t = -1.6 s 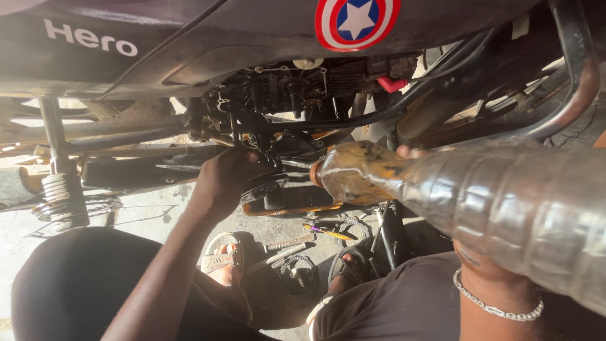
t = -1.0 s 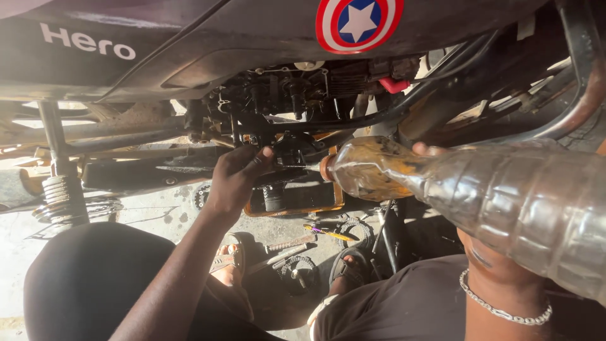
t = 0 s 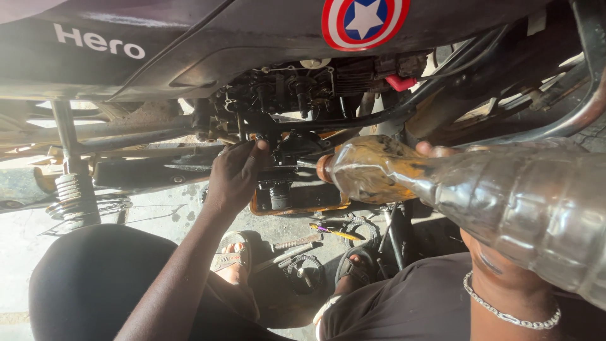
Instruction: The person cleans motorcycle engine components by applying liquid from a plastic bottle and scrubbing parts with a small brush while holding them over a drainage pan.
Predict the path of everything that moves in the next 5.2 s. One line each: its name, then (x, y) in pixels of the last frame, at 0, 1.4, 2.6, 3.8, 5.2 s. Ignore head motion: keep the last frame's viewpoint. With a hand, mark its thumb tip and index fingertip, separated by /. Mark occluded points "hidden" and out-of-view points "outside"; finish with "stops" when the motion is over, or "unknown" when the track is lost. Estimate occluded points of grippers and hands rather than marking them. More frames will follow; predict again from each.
round black clutch housing: (273, 172) (272, 174) (270, 174) (271, 173) (250, 177)
left hand: (265, 143)/(263, 161) (261, 144)/(260, 154) (260, 149)/(256, 159) (255, 141)/(261, 150) (244, 144)/(224, 153)

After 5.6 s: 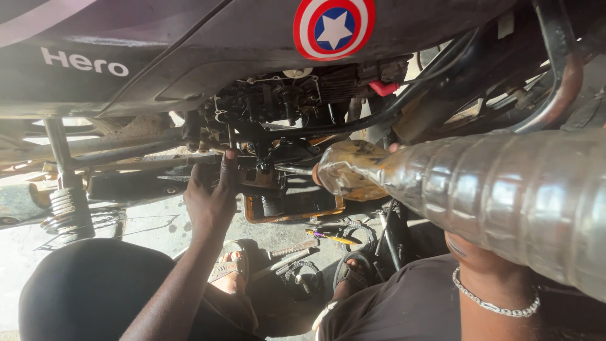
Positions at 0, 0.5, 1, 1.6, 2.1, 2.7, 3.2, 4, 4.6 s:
clear plastic bottle: (469, 188) (454, 184) (462, 192) (460, 182) (448, 179) (438, 179) (438, 176) (439, 185) (447, 189)
round black clutch housing: (244, 184) (256, 191) (263, 179) (271, 186) (260, 183) (272, 193) stops
left hand: (235, 157)/(220, 167) (248, 192)/(240, 156) (249, 196)/(241, 143) (259, 171)/(259, 150) (255, 162)/(246, 156) (273, 190)/(270, 167) (271, 181)/(263, 163) (273, 189)/(255, 158) (279, 180)/(267, 167)
right hand: (519, 210)/(471, 189) (502, 208)/(451, 182) (539, 206)/(477, 175) (518, 192)/(466, 173) (455, 192)/(449, 167) (432, 180)/(434, 153) (450, 184)/(442, 164) (434, 202)/(432, 183) (435, 194)/(435, 174)

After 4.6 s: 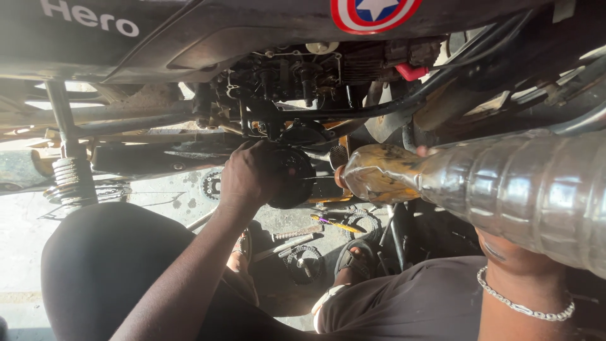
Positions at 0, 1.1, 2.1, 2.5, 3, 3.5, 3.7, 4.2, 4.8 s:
clear plastic bottle: (483, 185) (474, 173) (482, 174) (485, 166) (436, 168) (385, 183) (382, 180) (364, 185) (352, 175)
round black clutch housing: (284, 176) (275, 179) (282, 174) (282, 176) (284, 179) (290, 171) (288, 168) (276, 160) (277, 161)
left hand: (288, 164)/(276, 149) (284, 198)/(283, 144) (288, 167)/(256, 138) (270, 156)/(264, 141) (276, 165)/(271, 154) (272, 152)/(275, 151) (270, 150)/(274, 143) (256, 145)/(259, 138) (260, 143)/(259, 140)
right hand: (468, 189)/(472, 167) (457, 184)/(464, 160) (460, 182)/(471, 159) (462, 172)/(476, 146) (408, 185)/(410, 176) (392, 178)/(380, 178) (393, 175)/(378, 181) (362, 192)/(364, 190) (340, 223)/(338, 222)

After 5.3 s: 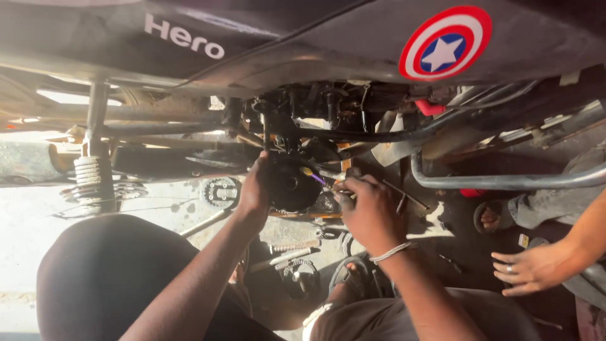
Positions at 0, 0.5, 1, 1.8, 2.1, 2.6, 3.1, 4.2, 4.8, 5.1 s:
round black clutch housing: (291, 183) (289, 185) (290, 191) (296, 191) (296, 194) (298, 190) (292, 187) (293, 187) (294, 187) (297, 194)
purple and yellow toothbrush: (324, 183) (307, 185) hidden hidden (332, 182) (322, 193) (308, 187) hidden (316, 208) (315, 205)
left hand: (261, 153)/(285, 157) (266, 154)/(284, 161) (271, 157)/(287, 161) (277, 157)/(290, 162) (274, 160)/(290, 171) (267, 167)/(279, 171) (255, 170)/(274, 173) (267, 156)/(278, 169) (281, 153)/(283, 162) (289, 159)/(287, 162)
right hand: (340, 197)/(336, 184) (328, 188)/(320, 182) (319, 182)/(316, 182) (327, 195)/(322, 193) (331, 207)/(323, 206) (344, 205)/(344, 198) (315, 223)/(316, 200) (322, 210)/(309, 206) (349, 202)/(334, 200) (346, 194)/(337, 192)

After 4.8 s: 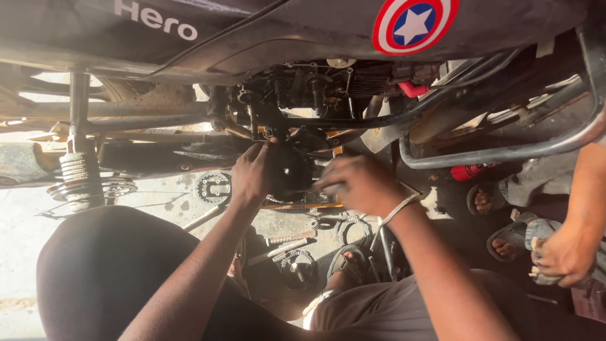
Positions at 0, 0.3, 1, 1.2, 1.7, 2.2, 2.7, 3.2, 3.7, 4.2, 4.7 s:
purple and yellow toothbrush: (309, 190) (308, 187) (304, 176) (308, 171) (317, 160) (317, 166) (316, 173) (312, 178) (317, 162) (316, 172) (322, 155)
left hand: (270, 137)/(274, 147) (278, 142)/(277, 147) (279, 139)/(279, 145) (275, 140)/(280, 146) (268, 137)/(270, 144) (277, 136)/(267, 141) (286, 138)/(276, 130) (291, 136)/(275, 129) (301, 138)/(283, 136) (293, 123)/(277, 151) (292, 126)/(282, 154)
right hand: (341, 182)/(327, 182) (338, 175)/(329, 174) (327, 175)/(318, 170) (324, 176)/(316, 175) (335, 184)/(332, 168) (355, 189)/(345, 184) (344, 172)/(341, 169) (327, 184)/(330, 176) (333, 174)/(335, 166) (333, 173)/(339, 170) (339, 158)/(338, 154)

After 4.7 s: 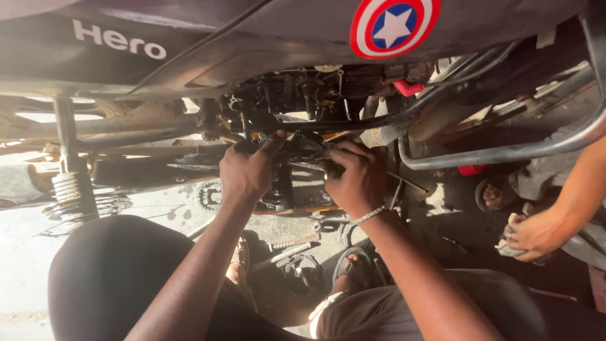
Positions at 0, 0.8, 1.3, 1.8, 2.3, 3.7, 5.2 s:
round black clutch housing: (275, 172) hidden hidden hidden hidden (268, 140) (285, 152)
purple and yellow toothbrush: (312, 159) hidden hidden hidden hidden (287, 184) (309, 214)
left hand: (279, 133)/(272, 160) (232, 183)/(236, 187) outside/(16, 281) outside/(4, 273) (270, 125)/(274, 140) (253, 136)/(250, 122) (279, 115)/(284, 127)
right hand: (330, 161)/(329, 157) (318, 203)/(322, 194) (280, 177)/(292, 166) (308, 163)/(299, 144) (296, 167)/(290, 151) (303, 194)/(308, 184) (312, 228)/(318, 222)

